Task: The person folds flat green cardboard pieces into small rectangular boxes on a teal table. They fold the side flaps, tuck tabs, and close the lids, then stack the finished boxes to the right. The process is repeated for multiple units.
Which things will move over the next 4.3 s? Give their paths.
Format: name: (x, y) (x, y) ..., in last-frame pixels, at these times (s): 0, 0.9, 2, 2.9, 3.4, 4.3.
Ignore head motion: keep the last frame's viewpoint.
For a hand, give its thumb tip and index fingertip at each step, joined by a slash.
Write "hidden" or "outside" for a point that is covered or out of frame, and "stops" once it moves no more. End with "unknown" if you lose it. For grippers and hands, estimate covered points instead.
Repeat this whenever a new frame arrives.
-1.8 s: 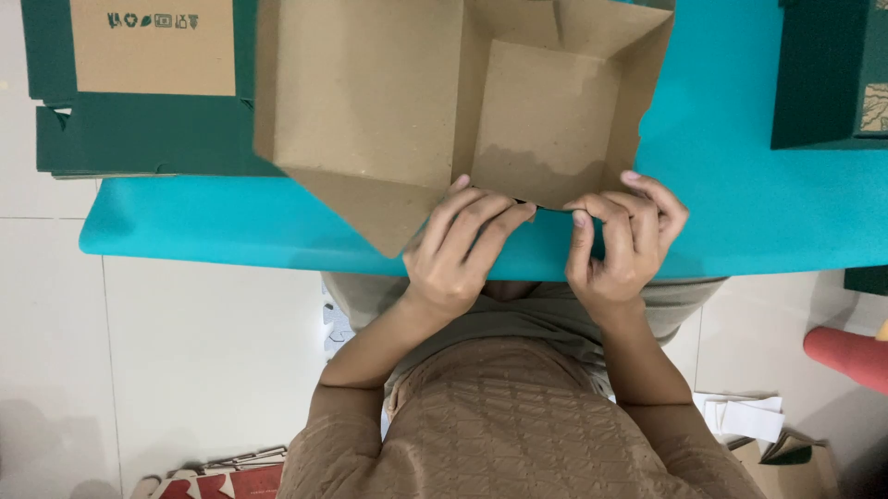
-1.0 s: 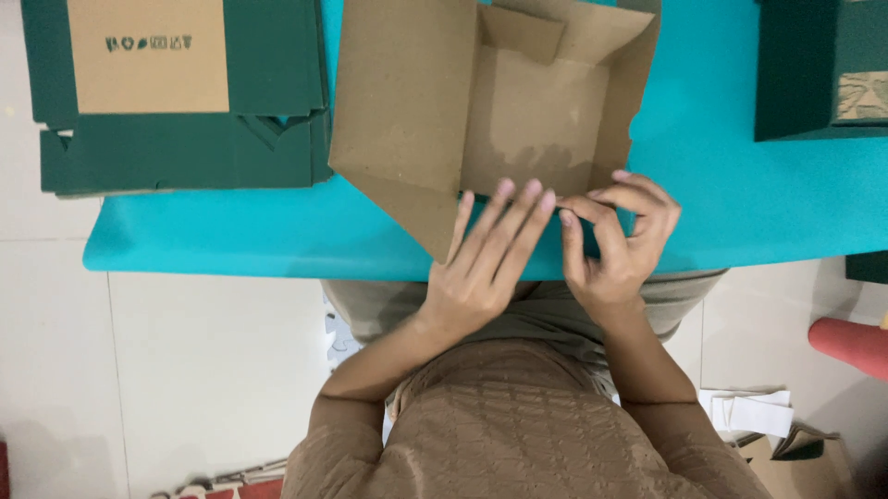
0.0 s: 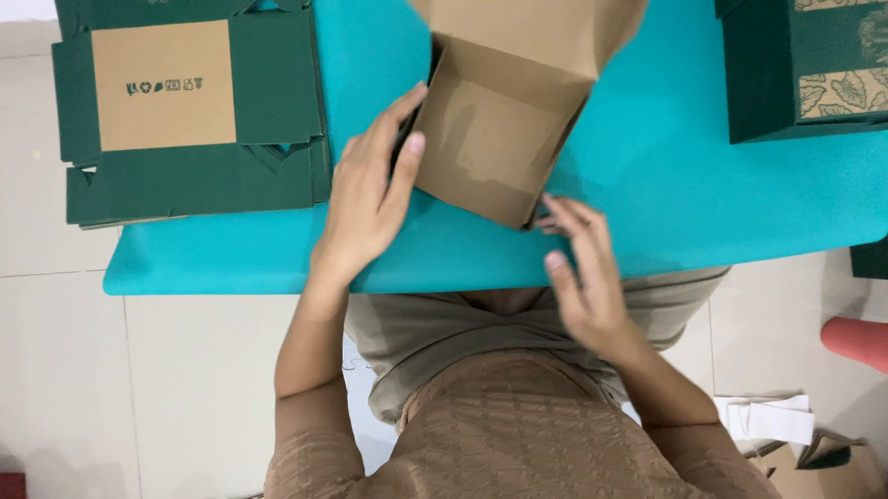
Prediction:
green leaf-patterned cardboard box: (499, 122) (475, 104) (503, 107) (502, 114) (498, 116) (499, 123)
left hand: (417, 141)/(425, 91) (472, 199)/(460, 193) (485, 207)/(482, 197) (500, 213)/(489, 200) (486, 223)/(484, 215) (484, 219)/(483, 221)
right hand: (553, 258)/(548, 199) (536, 170)/(527, 163) (599, 184)/(601, 176) (556, 190)/(544, 187) (523, 196)/(513, 189) (523, 210)/(522, 206)

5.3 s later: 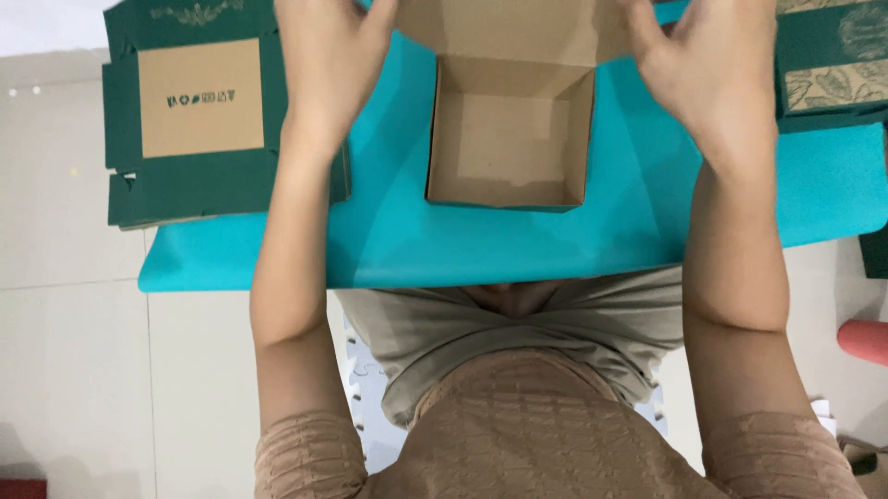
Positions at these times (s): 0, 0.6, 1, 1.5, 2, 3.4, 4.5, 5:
green leaf-patterned cardboard box: (511, 118) (521, 121) (524, 121) (529, 132) (529, 132) (526, 131) stops
left hand: outside (403, 80)/(402, 60) (396, 81)/(400, 67) (423, 173)/(437, 133) (435, 178)/(440, 137) (448, 201)/(457, 145) (487, 214)/(465, 157) (488, 213)/(479, 164)
right hand: outside (556, 68)/(691, 11) (599, 52)/(657, 39) (629, 145)/(618, 119) (622, 158)/(612, 131) (605, 188)/(581, 161) (631, 186)/(610, 169) (616, 185)/(609, 178)

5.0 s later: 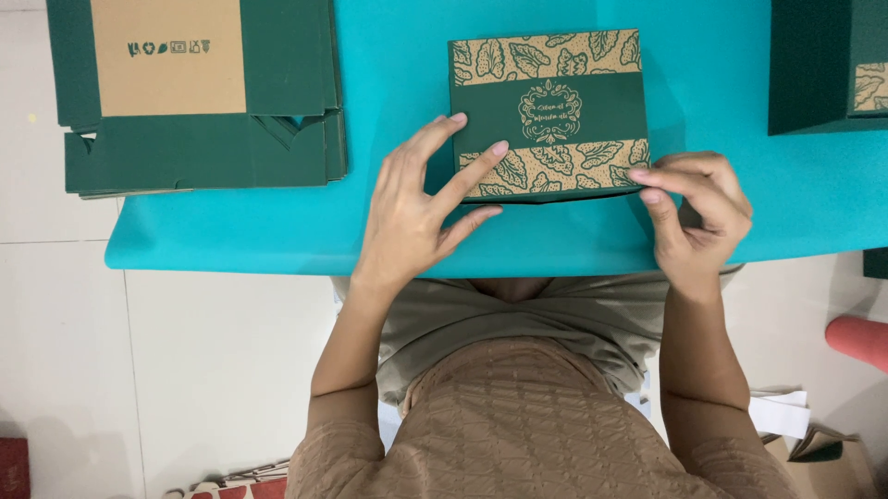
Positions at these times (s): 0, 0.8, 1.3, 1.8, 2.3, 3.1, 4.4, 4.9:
green leaf-patterned cardboard box: (549, 116) (546, 112) (549, 107) (561, 105) outside outside hidden hidden
flat green cardboard box blank: (169, 55) (169, 55) (169, 55) (169, 55) (169, 55) (169, 55) (169, 55) (161, 106)
left hand: (502, 204)/(498, 150) (505, 195)/(501, 147) (556, 119)/(554, 37) (473, 220)/(454, 156) (863, 205)/outside (858, 145)/outside (332, 140)/(330, 105) (284, 208)/(288, 144)
right hand: (649, 182)/(640, 172) (619, 190)/(624, 181) (556, 136)/(577, 44) (619, 197)/(667, 119) outside outside (560, 230)/(580, 153) (504, 241)/(511, 160)

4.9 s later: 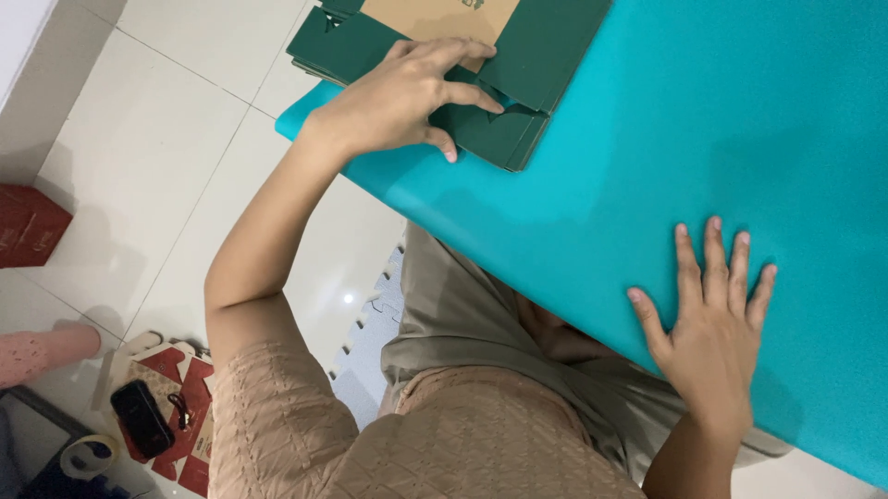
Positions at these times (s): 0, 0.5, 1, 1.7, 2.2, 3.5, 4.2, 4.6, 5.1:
flat green cardboard box blank: (444, 21) (449, 20) (447, 20) (438, 35) (413, 18) (732, 221) (740, 196) (744, 197) (754, 199)
left hand: (451, 156)/(497, 107) (457, 150)/(492, 112) (456, 149)/(494, 110) (423, 48)/(466, 19) outside (583, 305)/(627, 289) (637, 264)/(628, 235) (653, 253)/(642, 226) (646, 250)/(655, 213)
right hand: (633, 293)/(683, 229) (636, 292)/(685, 228) (634, 292)/(684, 229) (636, 292)/(685, 233) (641, 297)/(687, 234) (639, 370)/(656, 310) (738, 311)/(738, 282) (728, 309)/(729, 291) (731, 309)/(751, 267)

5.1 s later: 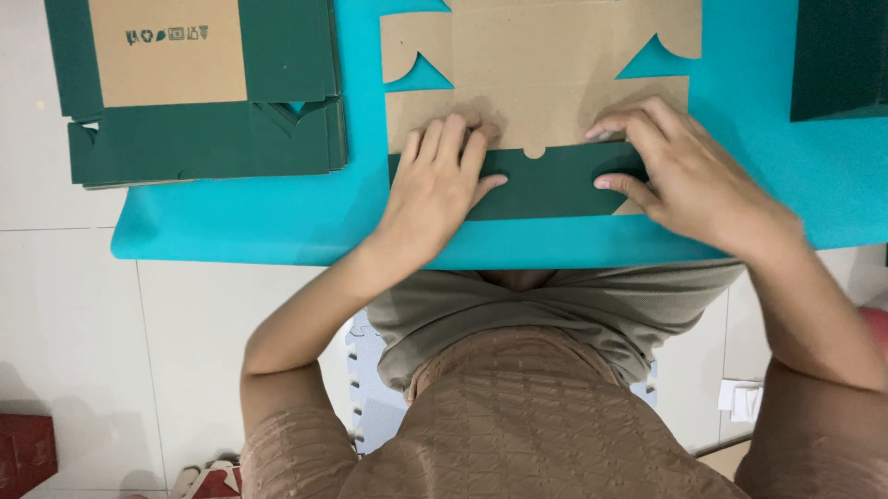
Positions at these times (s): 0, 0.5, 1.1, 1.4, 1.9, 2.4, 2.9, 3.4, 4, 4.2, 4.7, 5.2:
flat green cardboard box blank: (537, 83) (535, 93) (536, 91) (539, 84) (540, 126) (545, 107) (543, 70) (546, 73) (540, 78) (541, 79) (509, 97) (517, 102)
left hand: (505, 172)/(484, 137) (512, 281)/(500, 201) (541, 286)/(515, 189) (558, 255)/(522, 135) (506, 284)/(499, 204) (470, 124)/(459, 120) (468, 56)/(476, 29) (506, 113)/(489, 25) (523, 152)/(498, 47) (520, 161)/(504, 59) (530, 113)/(525, 29) (540, 144)/(542, 41)
right hand: (599, 184)/(594, 136) (569, 270)/(565, 210) (540, 263)/(529, 209) (537, 235)/(533, 156) (549, 276)/(558, 204) (651, 137)/(659, 108) (605, 58)/(594, 32) (597, 76)/outside (542, 129)/(533, 49) (547, 95)/(538, 19) (509, 157)/(555, 92) (655, 83)/(666, 2)

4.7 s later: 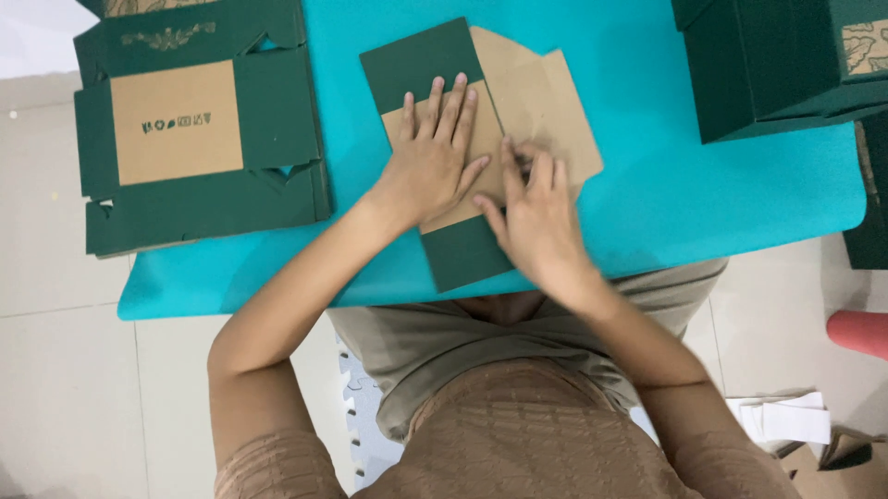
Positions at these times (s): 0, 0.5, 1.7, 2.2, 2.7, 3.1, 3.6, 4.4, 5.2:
flat green cardboard box blank: (469, 146) (475, 149) (465, 150) (460, 150) (457, 154) (469, 145) (466, 156) (482, 167) (476, 171)
left hand: (490, 158)/(475, 92) (500, 181)/(488, 99) (499, 180)/(487, 97) (497, 180)/(486, 97) (496, 183)/(485, 99) (515, 198)/(539, 193) (439, 170)/(438, 177) (568, 284)/(529, 209) (621, 272)/(575, 189)
right hand: (474, 194)/(505, 137) (589, 123)/(584, 62) (521, 207)/(538, 104) (526, 237)/(545, 133) (533, 259)/(550, 159) (563, 190)/(576, 178) (586, 152)/(579, 137) (606, 228)/(611, 171) (590, 179)/(621, 136)

